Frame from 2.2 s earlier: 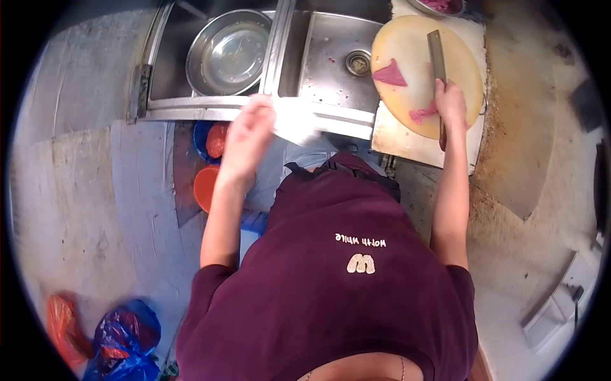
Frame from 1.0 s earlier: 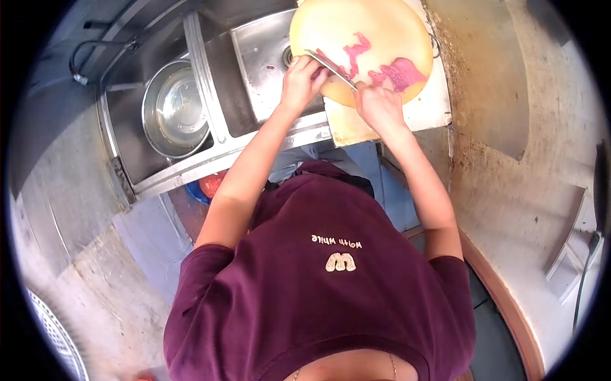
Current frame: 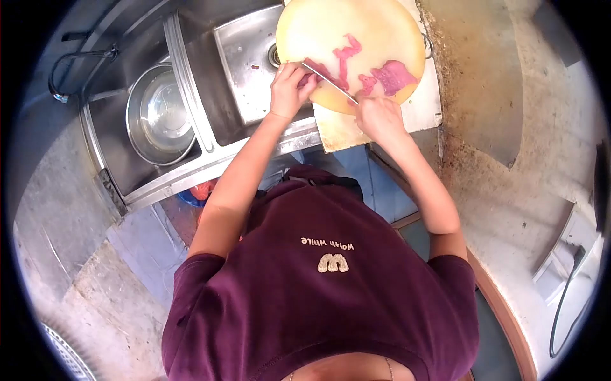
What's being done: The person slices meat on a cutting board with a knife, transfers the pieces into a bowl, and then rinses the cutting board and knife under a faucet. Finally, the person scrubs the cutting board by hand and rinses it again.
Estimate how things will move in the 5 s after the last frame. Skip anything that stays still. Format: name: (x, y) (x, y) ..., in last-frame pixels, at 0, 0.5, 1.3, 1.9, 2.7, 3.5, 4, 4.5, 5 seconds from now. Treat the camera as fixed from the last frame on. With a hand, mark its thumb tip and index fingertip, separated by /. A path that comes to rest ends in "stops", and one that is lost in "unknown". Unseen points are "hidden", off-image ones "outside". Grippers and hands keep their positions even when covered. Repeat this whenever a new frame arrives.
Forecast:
steel cleaver with wooden handle: (329, 82) (327, 79) (312, 70) (288, 58) (297, 62) (320, 75) (279, 61) (299, 75) (321, 88)
small triangular portion of raw meat: (308, 77) (306, 78) (305, 79) (302, 79) (303, 79) (300, 78) (296, 76) (300, 77) (300, 78)
left hand: (313, 77)/(311, 69) (312, 77)/(309, 71) (311, 79)/(308, 71) (310, 78)/(309, 72) (311, 82)/(310, 76) (308, 83)/(308, 77) (306, 83)/(305, 76) (303, 83)/(302, 77) (303, 85)/(301, 81)
right hand: (358, 102)/(361, 103) (358, 102)/(358, 101) (343, 93)/(343, 90) (325, 80)/(326, 82) (331, 85)/(331, 84) (351, 93)/(353, 93) (315, 84)/(317, 81) (336, 100)/(334, 98) (358, 112)/(360, 111)

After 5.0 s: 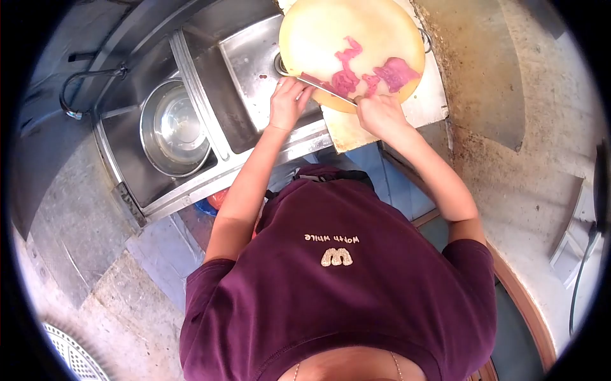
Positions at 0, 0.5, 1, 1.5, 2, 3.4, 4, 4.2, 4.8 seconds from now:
steel cleaver with wooden handle: (327, 90) (334, 43) (366, 46) (364, 52) (347, 69) (344, 94) (319, 74) (328, 68) (339, 93)
small triangular portion of raw meat: (306, 83) (312, 85) (309, 71) (312, 67) (334, 79) (332, 80) (332, 79) (335, 76) (329, 85)
left hand: (310, 89)/(307, 85) (313, 90)/(316, 83) (313, 78)/(308, 65) (321, 71)/(313, 57) (333, 86)/(336, 81) (326, 89)/(327, 84) (327, 88)/(327, 83) (329, 89)/(331, 83) (325, 92)/(325, 88)
right hand: (364, 110)/(366, 110) (352, 71)/(355, 70) (379, 78)/(377, 79) (374, 80)/(378, 84) (367, 96)/(371, 99) (374, 120)/(375, 122) (349, 94)/(349, 95) (356, 91)/(359, 95) (362, 110)/(364, 110)

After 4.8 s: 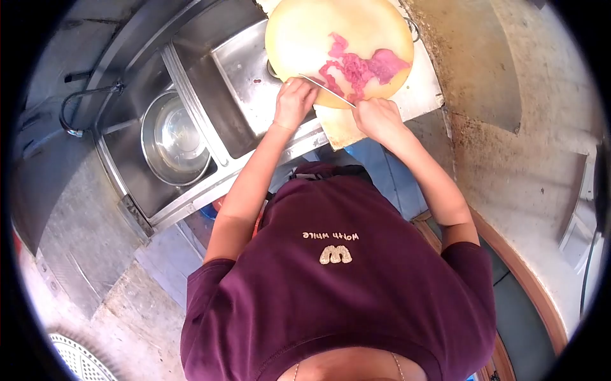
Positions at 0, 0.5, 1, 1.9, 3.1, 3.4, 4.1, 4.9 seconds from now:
steel cleaver with wooden handle: (327, 90) (362, 53) (403, 68) (392, 69) (418, 83) (400, 83) (335, 49) (360, 82)
small triangular portion of raw meat: (317, 83) (339, 70) (358, 80) (358, 74) (346, 68) (354, 72) (337, 75) (340, 74)
left hand: (314, 90)/(313, 86) (331, 83)/(331, 73) (343, 88)/(352, 74) (353, 51)/(359, 54) (361, 91)/(364, 78) (352, 83)/(350, 62) (340, 83)/(339, 73) (327, 83)/(312, 64)
right hand: (352, 105)/(355, 105) (370, 73)/(368, 81) (403, 87)/(400, 98) (400, 91)/(396, 103) (418, 102)/(411, 109) (401, 106)/(397, 119) (346, 75)/(351, 77) (370, 110)/(374, 113)

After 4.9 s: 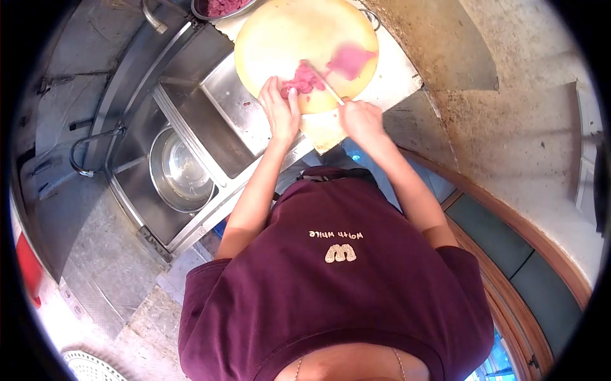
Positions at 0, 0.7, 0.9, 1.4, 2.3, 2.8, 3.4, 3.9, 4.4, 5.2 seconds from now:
steel cleaver with wooden handle: (326, 83) (321, 89) (282, 92) (335, 69) (393, 89) (396, 98) (321, 76) (300, 64) (297, 52) (293, 61)
small triangular portion of raw meat: (304, 80) (292, 86) (266, 84) (220, 28) outside outside outside outside hidden hidden
broad flat piece of raw meat: (350, 61) (350, 61) (350, 61) (350, 61) (361, 57) (361, 50) (307, 78) (298, 72) stops
left hand: (294, 92)/(275, 78) (268, 80)/(264, 72) (270, 78)/(257, 71) (199, 21)/(206, 22) (349, 58)/(340, 46) (340, 52)/(339, 43) (311, 82)/(310, 74) stops
right hand: (341, 107)/(348, 109) (326, 104)/(328, 114) (288, 113)/(293, 118) (349, 102)/(351, 104) (397, 120)/(397, 124) (399, 126)/(398, 131) (352, 103)/(354, 98) (332, 88)/(331, 84) (325, 76)/(321, 70) (321, 79)/(320, 72)

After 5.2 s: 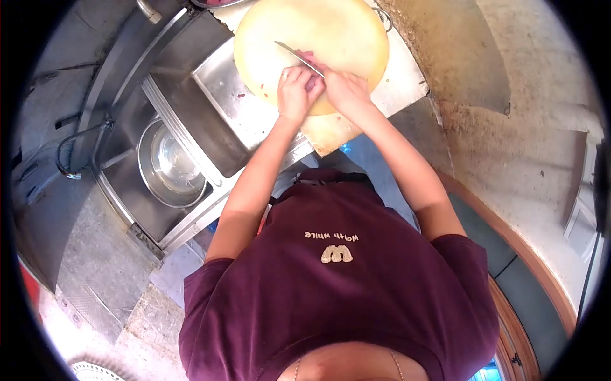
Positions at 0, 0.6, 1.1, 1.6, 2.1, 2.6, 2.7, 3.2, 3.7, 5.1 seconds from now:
steel cleaver with wooden handle: (300, 59) (299, 60) (297, 61) (292, 50) (299, 62) (299, 45) (310, 59) (312, 75) (312, 62) (300, 72)
right hand: (329, 81)/(328, 73) (334, 81)/(330, 76) (333, 82)/(330, 77) (323, 73)/(326, 73) (337, 86)/(333, 83) (326, 69)/(328, 69) (343, 78)/(343, 76) (347, 97)/(344, 95) (342, 85)/(344, 82) (339, 90)/(336, 95)

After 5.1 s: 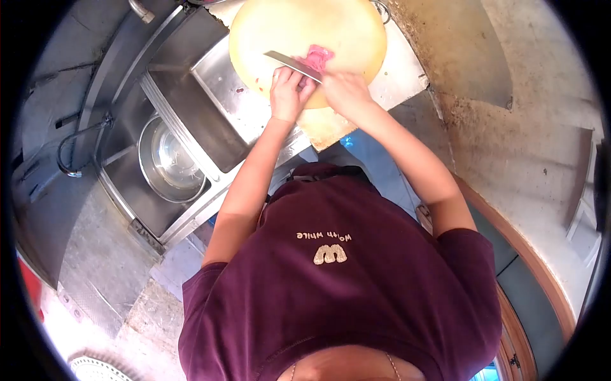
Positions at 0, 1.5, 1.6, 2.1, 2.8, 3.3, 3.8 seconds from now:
steel cleaver with wooden handle: (294, 66) (314, 75) (318, 79) (291, 63) (280, 58) (278, 61) (320, 83)
right hand: (334, 83)/(331, 89) (349, 90)/(351, 91) (351, 93)/(352, 94) (326, 82)/(326, 82) (315, 76)/(320, 77) (311, 77)/(315, 74) (350, 94)/(353, 93)

